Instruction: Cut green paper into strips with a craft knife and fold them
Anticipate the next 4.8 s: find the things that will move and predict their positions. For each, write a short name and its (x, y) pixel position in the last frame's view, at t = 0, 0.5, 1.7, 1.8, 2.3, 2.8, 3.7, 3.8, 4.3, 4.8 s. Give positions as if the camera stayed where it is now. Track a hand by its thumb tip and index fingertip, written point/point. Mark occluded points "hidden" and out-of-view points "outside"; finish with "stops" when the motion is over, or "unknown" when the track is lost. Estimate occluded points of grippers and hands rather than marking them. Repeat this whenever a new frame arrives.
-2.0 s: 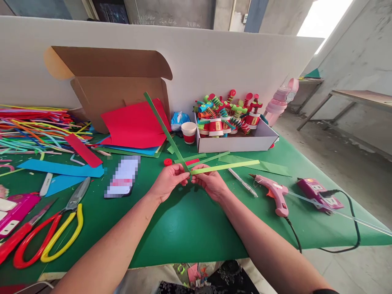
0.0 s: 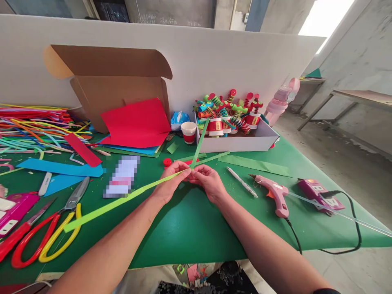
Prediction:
joined light and dark green paper strips: (190, 170) (191, 171) (191, 173) (190, 172) (189, 171) (189, 173) (181, 174) (180, 174) (189, 179) (187, 174)
left hand: (193, 170)/(189, 170) (193, 170)/(187, 173) (194, 171)/(190, 173) (194, 171)/(190, 173) (194, 171)/(187, 175) (194, 174)/(191, 174) (187, 177)/(179, 178) (186, 177)/(179, 177) (194, 180)/(189, 179) (192, 177)/(187, 176)
right hand: (191, 170)/(194, 172) (191, 169)/(191, 172) (188, 173)/(194, 177) (187, 174)/(194, 177) (190, 171)/(195, 175) (188, 172)/(192, 175) (241, 147)/(239, 155) (251, 146)/(247, 154) (187, 175)/(192, 175) (188, 174)/(190, 174)

